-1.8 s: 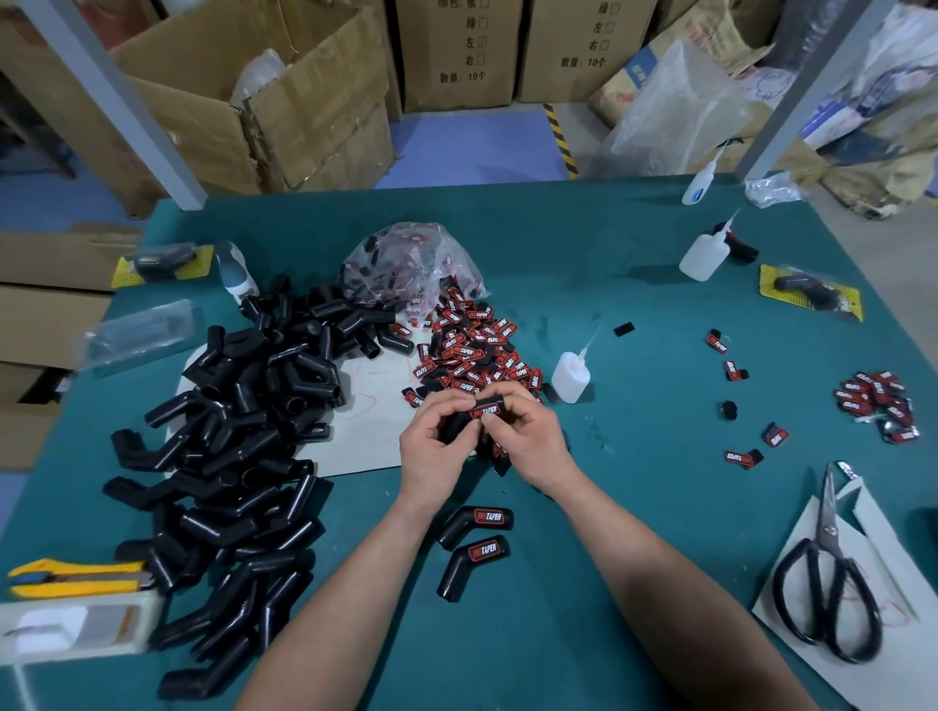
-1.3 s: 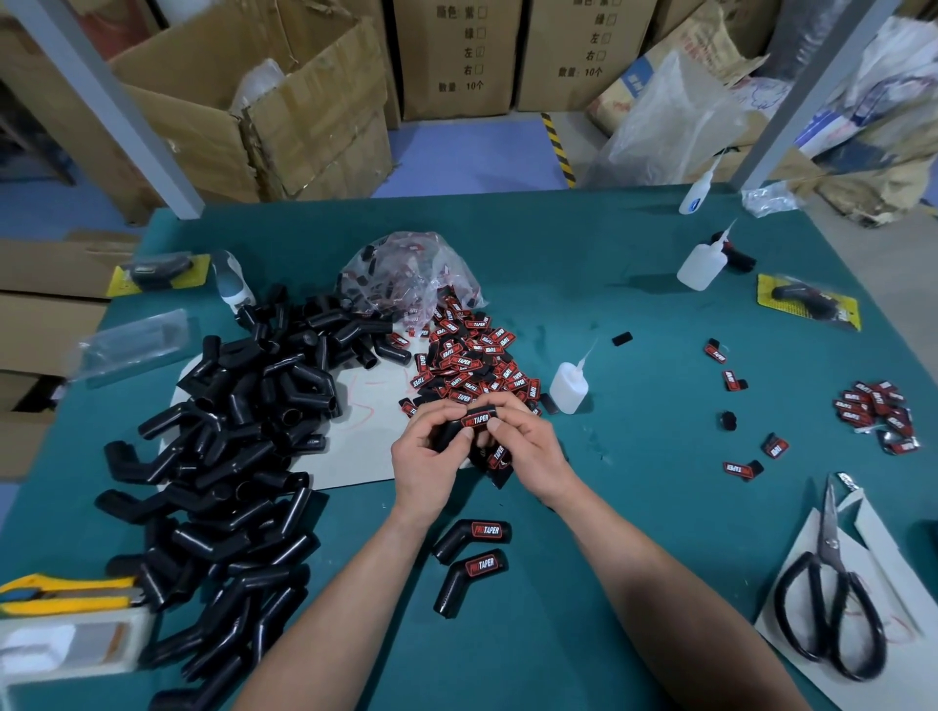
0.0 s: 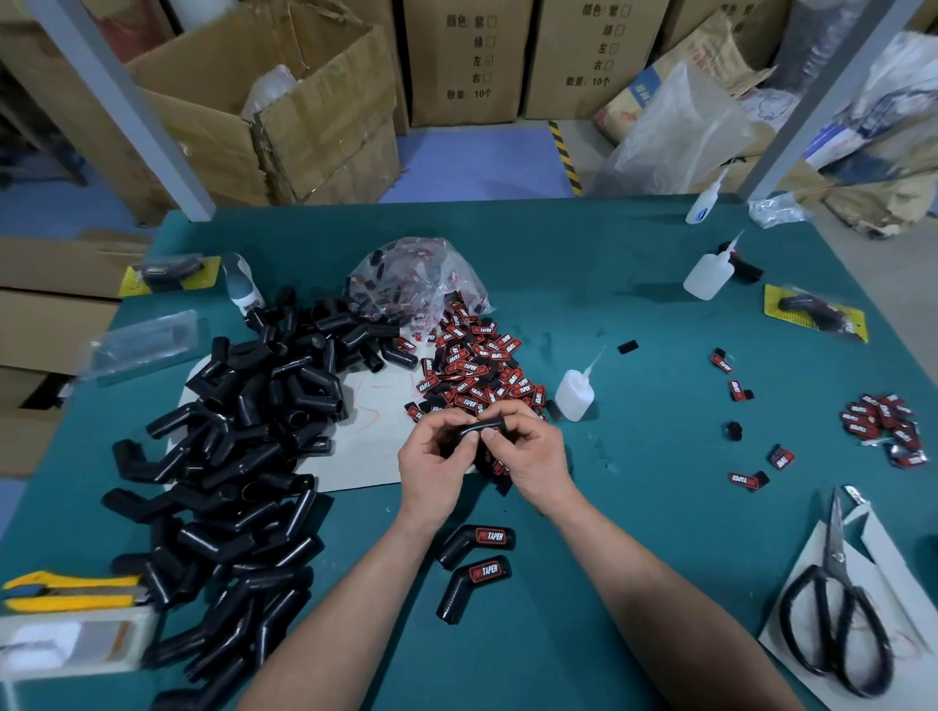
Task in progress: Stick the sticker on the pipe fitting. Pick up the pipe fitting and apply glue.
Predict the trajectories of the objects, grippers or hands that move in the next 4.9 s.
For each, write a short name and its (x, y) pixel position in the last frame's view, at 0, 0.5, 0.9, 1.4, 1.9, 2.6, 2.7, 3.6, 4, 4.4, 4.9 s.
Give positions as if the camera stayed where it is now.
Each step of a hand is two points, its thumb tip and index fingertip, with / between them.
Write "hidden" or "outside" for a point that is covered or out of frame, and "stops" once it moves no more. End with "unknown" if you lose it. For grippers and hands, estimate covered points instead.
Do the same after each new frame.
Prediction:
black angled pipe fitting with red sticker: (471, 430) (473, 422) (463, 418) (459, 417) (459, 421) (466, 430) (466, 430) (468, 465) (494, 499) stops
plain black angled pipe fitting: (396, 356) (396, 356) (396, 356) (396, 356) (396, 356) (396, 356) (396, 356) (396, 356) (396, 356) (398, 356) (445, 362)
left hand: (472, 437)/(467, 422) (477, 437)/(461, 409) (470, 429)/(460, 400) (458, 419)/(453, 399) (463, 427)/(454, 413) (468, 426)/(475, 419) (468, 429)/(475, 420) (439, 429)/(461, 422) (451, 412)/(465, 412) (409, 401)/(418, 376) (444, 372)/(439, 344)
right hand: (485, 431)/(486, 441) (486, 424)/(509, 407) (487, 420)/(486, 404) (489, 422)/(492, 404) (485, 427)/(491, 409) (495, 426)/(492, 415) (495, 426)/(493, 415) (483, 473)/(472, 448) (485, 459)/(480, 443) (471, 433)/(469, 425) (487, 418)/(483, 400)

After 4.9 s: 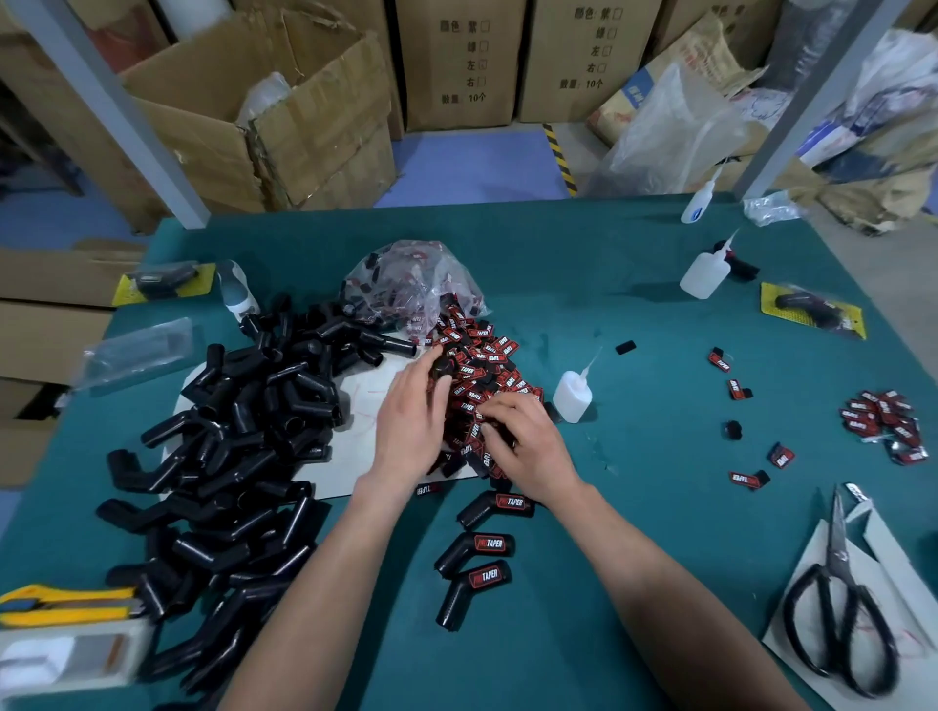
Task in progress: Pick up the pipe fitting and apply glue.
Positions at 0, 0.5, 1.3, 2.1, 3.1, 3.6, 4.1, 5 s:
plain black angled pipe fitting: (441, 367) (474, 420) (458, 417) (460, 413) (468, 416) stops
white glue bottle with thin nozzle: (572, 396) (572, 396) (571, 396) (544, 391) (579, 386) stops
left hand: (441, 377)/(436, 348) (446, 423)/(447, 394) (466, 423)/(456, 399) (462, 421)/(448, 399) (467, 427)/(457, 403) stops
right hand: (485, 422)/(481, 404) (498, 417)/(499, 396) (552, 404)/(574, 391) (532, 396)/(556, 375) (577, 380)/(563, 395) (581, 382)/(572, 399) stops

